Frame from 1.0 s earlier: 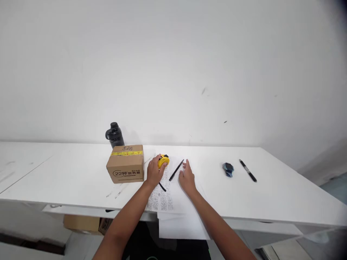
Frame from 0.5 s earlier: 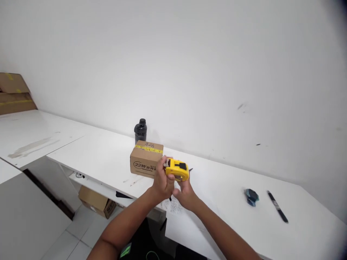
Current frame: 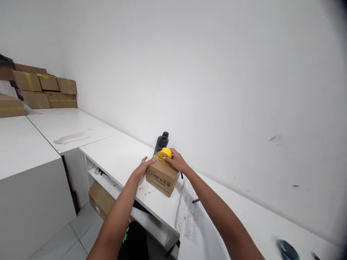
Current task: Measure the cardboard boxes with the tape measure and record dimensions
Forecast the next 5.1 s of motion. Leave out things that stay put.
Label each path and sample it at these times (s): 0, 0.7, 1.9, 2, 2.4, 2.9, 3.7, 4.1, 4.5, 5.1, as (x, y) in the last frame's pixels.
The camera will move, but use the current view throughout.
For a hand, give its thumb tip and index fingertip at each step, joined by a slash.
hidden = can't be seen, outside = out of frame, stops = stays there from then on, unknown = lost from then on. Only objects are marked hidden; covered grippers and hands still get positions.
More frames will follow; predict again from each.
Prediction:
yellow tape measure: (165, 154) (171, 160) (165, 151) (168, 150) (168, 148) (166, 151) (181, 173) (182, 177) (169, 157) (176, 147)
small printed cardboard box with yellow tape: (162, 175) (169, 180) (169, 174) (169, 174) (168, 172) (169, 173) (169, 172) (170, 172) (167, 176) (158, 169)
left hand: (155, 159)/(149, 156) (159, 160)/(156, 153) (161, 163)/(153, 157) (163, 164)/(152, 155) (161, 155)/(157, 147) (163, 155)/(161, 150) (164, 155)/(160, 151) (164, 155)/(159, 151) (163, 155)/(158, 152) (144, 159)/(141, 156)
right hand: (165, 157)/(166, 150) (170, 163)/(167, 155) (164, 150)/(168, 143) (168, 148)/(175, 142) (167, 149)/(172, 141) (164, 153)/(166, 145) (177, 175)/(179, 165) (180, 179)/(182, 169) (168, 160)/(171, 150) (173, 147)/(178, 142)

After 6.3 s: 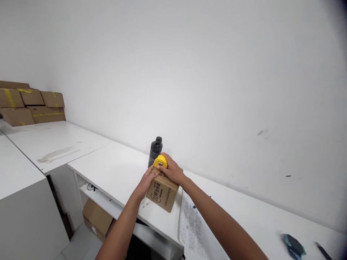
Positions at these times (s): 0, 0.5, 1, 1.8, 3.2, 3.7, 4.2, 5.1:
yellow tape measure: (160, 162) (169, 168) (194, 186) (195, 187) (194, 188) (195, 189) (195, 191) (192, 194)
small printed cardboard box with yellow tape: (163, 188) (165, 191) (168, 187) stops
right hand: (160, 166)/(160, 153) (169, 172)/(168, 160) (194, 192)/(192, 179) (194, 192)/(193, 177) (193, 194)/(194, 181) (192, 194)/(195, 182) (191, 195)/(196, 186) (187, 196)/(193, 194)

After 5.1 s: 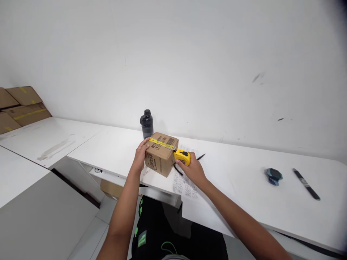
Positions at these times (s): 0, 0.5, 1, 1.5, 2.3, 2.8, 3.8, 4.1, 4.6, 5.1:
yellow tape measure: (182, 157) (181, 160) (192, 158) (193, 148) (186, 147) (190, 150) (190, 150) (187, 149) (189, 148) (191, 149)
small printed cardboard box with yellow tape: (161, 154) (161, 154) (161, 145) stops
slim black pen: (200, 157) (200, 157) (200, 157) (201, 153) (222, 143) (215, 168) stops
left hand: (149, 145)/(150, 138) (149, 145)/(150, 138) (188, 167)/(178, 150) (201, 149)/(194, 145) (192, 145)/(184, 142) (194, 147)/(188, 145) (197, 151)/(188, 145) (192, 147)/(186, 146) (197, 150)/(186, 143) (197, 150)/(190, 145)
right hand: (177, 159)/(184, 156) (177, 163)/(184, 163) (187, 165)/(192, 156) (210, 160)/(204, 150) (225, 149)/(227, 141) (203, 160)/(201, 170) (201, 163)/(203, 173) stops

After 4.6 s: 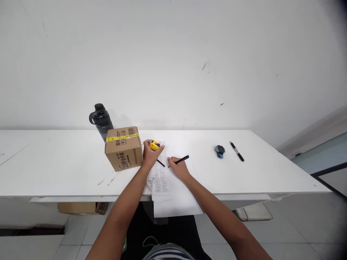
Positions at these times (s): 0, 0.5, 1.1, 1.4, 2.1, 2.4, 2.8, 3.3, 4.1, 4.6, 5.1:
slim black pen: (179, 160) (180, 162) (180, 162) (180, 162) (181, 159) (181, 160) (180, 166) (173, 160) (170, 149) stops
left hand: (163, 147)/(151, 142) (162, 147)/(156, 143) (159, 144)/(153, 141) (160, 147)/(155, 139) (157, 143)/(147, 139) (160, 145)/(152, 139) (156, 146)/(150, 141) (158, 150)/(149, 141) (152, 142)/(149, 140) (150, 142)/(149, 140) (149, 143)/(147, 141)
right hand: (168, 159)/(171, 168) (168, 158)/(171, 167) (168, 160)/(171, 168) (168, 160)/(171, 169) (169, 159)/(173, 168) (170, 158)/(173, 168) (166, 161)/(169, 169) (173, 156)/(176, 149) (179, 152)/(180, 151) stops

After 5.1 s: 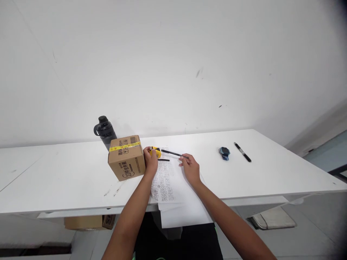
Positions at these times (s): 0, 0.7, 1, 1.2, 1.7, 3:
left hand: (152, 150)/(150, 148) (156, 149)/(155, 151) stops

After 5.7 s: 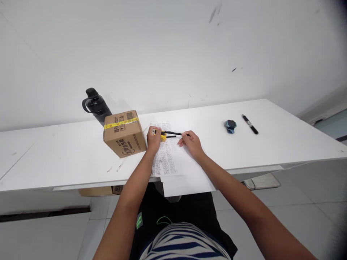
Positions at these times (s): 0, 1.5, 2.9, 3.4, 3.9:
yellow tape measure: hidden (162, 137) (164, 141) (162, 153) (102, 118)
small printed cardboard box with yellow tape: (125, 134) (125, 134) (125, 134) (125, 134) (126, 146)
slim black pen: (176, 134) (184, 140) stops

